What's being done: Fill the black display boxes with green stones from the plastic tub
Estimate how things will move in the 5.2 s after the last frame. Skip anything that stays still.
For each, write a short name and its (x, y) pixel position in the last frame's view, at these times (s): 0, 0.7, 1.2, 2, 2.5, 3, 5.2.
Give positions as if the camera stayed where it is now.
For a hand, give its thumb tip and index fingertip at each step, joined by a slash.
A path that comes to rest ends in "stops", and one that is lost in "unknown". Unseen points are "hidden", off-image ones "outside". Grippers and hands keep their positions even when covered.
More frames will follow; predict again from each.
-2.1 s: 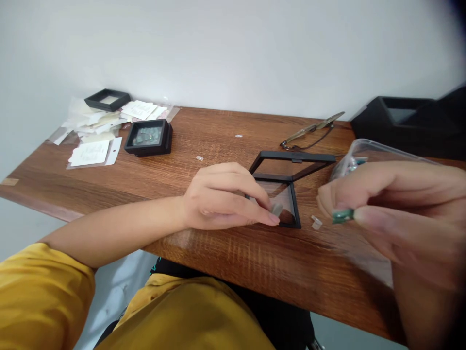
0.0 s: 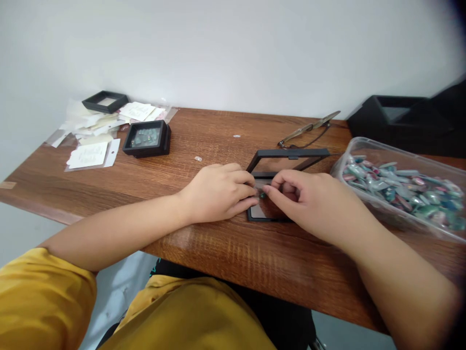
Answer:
left hand: (260, 202)/(251, 194) (254, 191)/(255, 188) (257, 197)/(252, 195) (264, 204)/(248, 200) (272, 247)/(260, 233) (273, 261)/(261, 248) (265, 258)/(258, 247)
right hand: (268, 189)/(276, 195) (265, 191)/(265, 189) (265, 191)/(263, 187) (285, 190)/(284, 189) unknown

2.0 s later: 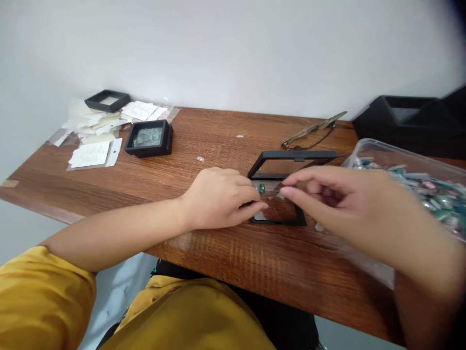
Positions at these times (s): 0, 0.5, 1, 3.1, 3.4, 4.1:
left hand: (268, 206)/(252, 201) (276, 250)/(264, 236) (277, 266)/(264, 252) (268, 261)/(261, 250) stops

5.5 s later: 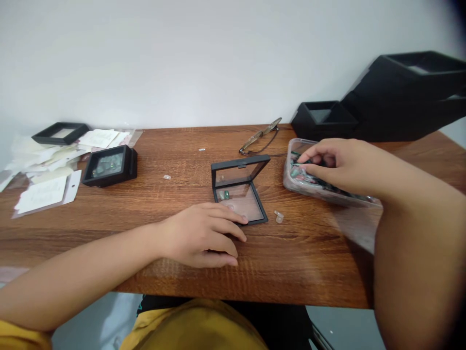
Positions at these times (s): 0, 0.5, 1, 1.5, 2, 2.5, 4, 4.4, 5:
gray-green stone: hidden hidden (319, 157) (288, 161) (238, 192) (238, 195) (234, 192) stops
left hand: (236, 265)/(232, 257) (237, 264)/(233, 256) (236, 265)/(233, 257) (236, 264)/(238, 257) (237, 266)/(245, 253) stops
right hand: (303, 168)/(302, 166) (305, 172)/(306, 167) (314, 165)/(317, 156) (285, 168)/(288, 157) (243, 192)/(237, 191) (245, 193)/(233, 196) (252, 191)/(253, 195) (320, 154)/(321, 150) (295, 167)/(295, 161)

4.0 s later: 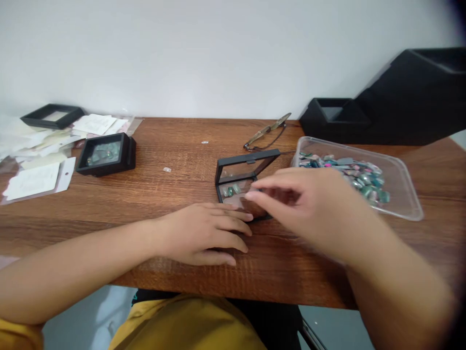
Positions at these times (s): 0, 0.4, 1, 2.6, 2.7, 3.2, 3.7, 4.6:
right hand: (257, 189)/(257, 193) (329, 153)/(330, 149) (302, 166)/(302, 160) (300, 171)/(296, 167) (296, 172)/(294, 169) (304, 172)/(301, 171) (292, 174)/(294, 176) (299, 178)/(296, 174)

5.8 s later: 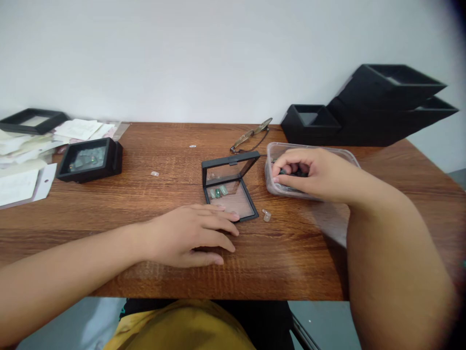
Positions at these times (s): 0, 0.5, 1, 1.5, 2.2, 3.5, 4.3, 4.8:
green stone with white star: hidden hidden (337, 140) (425, 174) (365, 190) hidden (220, 222) (210, 213)
left hand: (223, 264)/(233, 252) (223, 262)/(233, 252) (223, 263)/(234, 253) (223, 262)/(233, 252) (223, 262)/(233, 252) (227, 241)/(229, 225) (225, 237)/(237, 214) (221, 231)/(224, 208)
right hand: (272, 177)/(277, 181) (272, 179)/(274, 182) (323, 143)/(331, 142) (414, 171)/(397, 178) (358, 193)/(355, 190) (230, 219)/(231, 225) (227, 217)/(230, 219) (222, 219)/(212, 209)

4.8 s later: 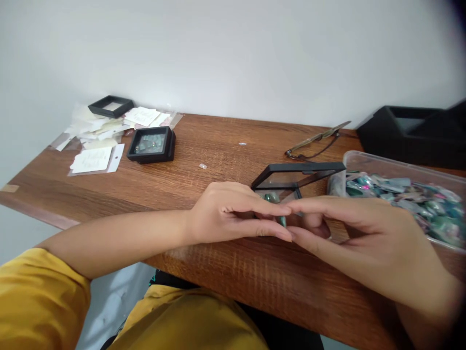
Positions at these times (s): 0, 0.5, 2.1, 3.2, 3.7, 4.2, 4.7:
green stone with white star: (282, 222) (283, 250) (267, 203) stops
left hand: (287, 243)/(294, 219) (278, 264)/(288, 240) (276, 270)/(255, 254) (279, 257)/(262, 245) (279, 258)/(261, 245) (279, 256)/(262, 245) (279, 251)/(261, 243)
right hand: (288, 229)/(281, 217) (284, 247)/(281, 247) (275, 204)/(269, 203) (397, 179)/(399, 174) (353, 193)/(355, 187) (410, 174)/(403, 168) (422, 172)/(415, 164)

